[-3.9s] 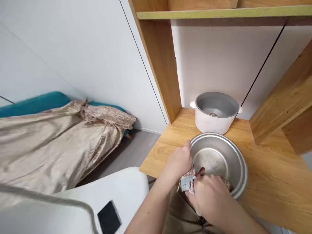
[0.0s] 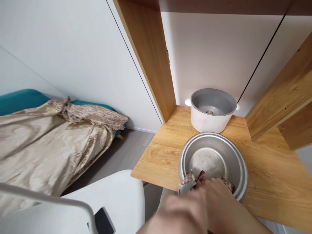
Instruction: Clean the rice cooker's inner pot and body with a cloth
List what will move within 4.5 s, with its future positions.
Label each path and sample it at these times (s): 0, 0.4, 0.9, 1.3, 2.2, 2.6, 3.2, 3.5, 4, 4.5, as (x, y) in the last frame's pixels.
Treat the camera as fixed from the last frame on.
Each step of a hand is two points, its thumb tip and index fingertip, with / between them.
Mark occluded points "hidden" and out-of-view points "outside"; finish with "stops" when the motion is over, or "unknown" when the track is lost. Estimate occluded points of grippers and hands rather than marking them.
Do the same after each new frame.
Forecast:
patterned cloth rag: (190, 183) (191, 190) (190, 185) (191, 188) (188, 185) (194, 190) (194, 190) (192, 188) (192, 187) (187, 184)
left hand: outside/(207, 218) (190, 158)/(185, 146) (186, 150)/(187, 144) (186, 150)/(186, 144) (187, 149)/(188, 143) (187, 149)/(189, 144) (187, 148)/(190, 144) (187, 146)/(190, 141) (186, 156)/(186, 145) (186, 151)/(188, 150)
right hand: (190, 202)/(195, 203) (192, 200)/(192, 200) (193, 197)/(193, 195) (193, 199)/(195, 199) (192, 194)/(192, 197) (199, 200)/(204, 201) (202, 199)/(204, 196) (200, 196)/(201, 198) (197, 197)/(200, 200) (192, 192)/(190, 195)

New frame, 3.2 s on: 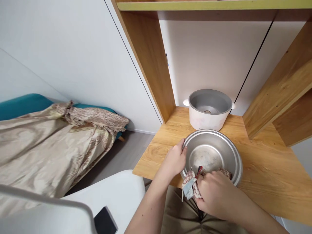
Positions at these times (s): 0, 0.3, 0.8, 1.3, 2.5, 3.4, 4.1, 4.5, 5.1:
patterned cloth rag: (192, 185) (190, 183) (190, 183) (186, 180) (186, 180) (186, 179) (188, 182) (192, 183) (187, 180)
left hand: (186, 146)/(188, 143) (186, 144)/(188, 139) (184, 153)/(185, 143) (185, 148)/(186, 148) (185, 147)/(188, 142) stops
right hand: (200, 193)/(202, 191) (198, 190)/(199, 192) (196, 192)/(199, 194) (191, 187)/(189, 189) (194, 186)/(193, 188) (192, 184)/(191, 189) (186, 192)/(191, 189) (193, 194)/(199, 188) (181, 194)/(191, 188)

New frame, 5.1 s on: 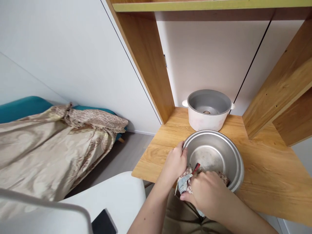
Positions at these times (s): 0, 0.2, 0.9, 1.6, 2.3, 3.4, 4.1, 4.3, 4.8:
patterned cloth rag: (186, 182) (193, 184) (193, 182) (194, 182) (195, 182) (188, 183) (193, 184) stops
left hand: (185, 147)/(188, 145) (185, 147)/(188, 144) (185, 148)/(188, 145) (187, 146)/(190, 142) (188, 146)/(192, 142) (190, 145)/(194, 141) (189, 144)/(193, 141) (188, 150)/(187, 144) (185, 155)/(185, 142)
right hand: (181, 197)/(191, 190) (189, 197)/(196, 191) (189, 192)/(197, 191) (191, 193)/(198, 192) (194, 194)/(201, 194) (185, 191)/(191, 192) (192, 196)/(201, 193) (192, 193)/(201, 194) (188, 194)/(197, 195)

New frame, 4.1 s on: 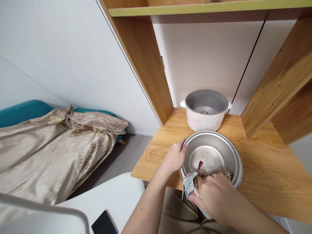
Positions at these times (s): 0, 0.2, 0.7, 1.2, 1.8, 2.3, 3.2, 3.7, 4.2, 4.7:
patterned cloth rag: (192, 183) (192, 184) (191, 183) (192, 182) (190, 182) (191, 182) (192, 180) (187, 178) (193, 180) (191, 178)
left hand: (187, 144)/(191, 141) (187, 150)/(186, 144) (184, 155)/(184, 142) (184, 152)/(184, 141) (184, 151)/(186, 141) (185, 149)/(187, 138) stops
right hand: (190, 195)/(199, 192) (191, 193)/(200, 193) (186, 193)/(195, 194) (189, 193)/(198, 190) (188, 194)/(196, 191) (190, 193)/(197, 190) (189, 191)/(197, 187) (184, 186)/(192, 185) (192, 193)/(200, 187) (190, 189)/(199, 184)

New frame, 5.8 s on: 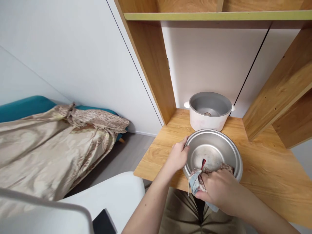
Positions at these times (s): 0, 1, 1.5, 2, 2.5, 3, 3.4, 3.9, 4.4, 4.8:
left hand: (189, 146)/(194, 137) (188, 147)/(191, 142) (189, 146)/(192, 141) (190, 146)/(193, 139) (192, 150)/(190, 143) (188, 152)/(189, 150) (189, 150)/(190, 145) (189, 148)/(188, 138) (191, 149)/(192, 137) (191, 148)/(193, 137)
right hand: (197, 192)/(205, 185) (191, 186)/(198, 184) (190, 187)/(198, 187) (198, 190)/(207, 186) (195, 186)/(203, 184) (190, 186)/(193, 186) (193, 184)/(200, 182) (197, 185)/(204, 185) (199, 184)/(203, 183) (195, 183)/(201, 184)

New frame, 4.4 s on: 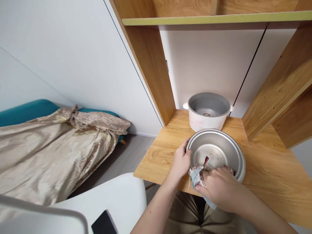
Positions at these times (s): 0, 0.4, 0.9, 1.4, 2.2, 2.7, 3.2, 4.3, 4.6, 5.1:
patterned cloth rag: (197, 176) (196, 176) (202, 179) (194, 176) (195, 175) (188, 171) (197, 175) (190, 173) (198, 179) (192, 176)
left hand: (190, 149)/(191, 138) (190, 148)/(192, 138) (192, 148)/(195, 137) (191, 147)/(195, 137) (190, 147)/(192, 136) (191, 145)/(195, 135) (191, 146)/(196, 135) (193, 146)/(199, 135) (193, 146)/(200, 135) (193, 146)/(194, 139)
right hand: (197, 184)/(202, 183) (193, 183)/(200, 184) (201, 189)/(208, 187) (192, 185)/(201, 186) (194, 185)/(202, 185) (186, 177)/(192, 180) (196, 182)/(203, 184) (190, 181)/(196, 183) (198, 188)/(204, 190) (191, 183)/(199, 188)

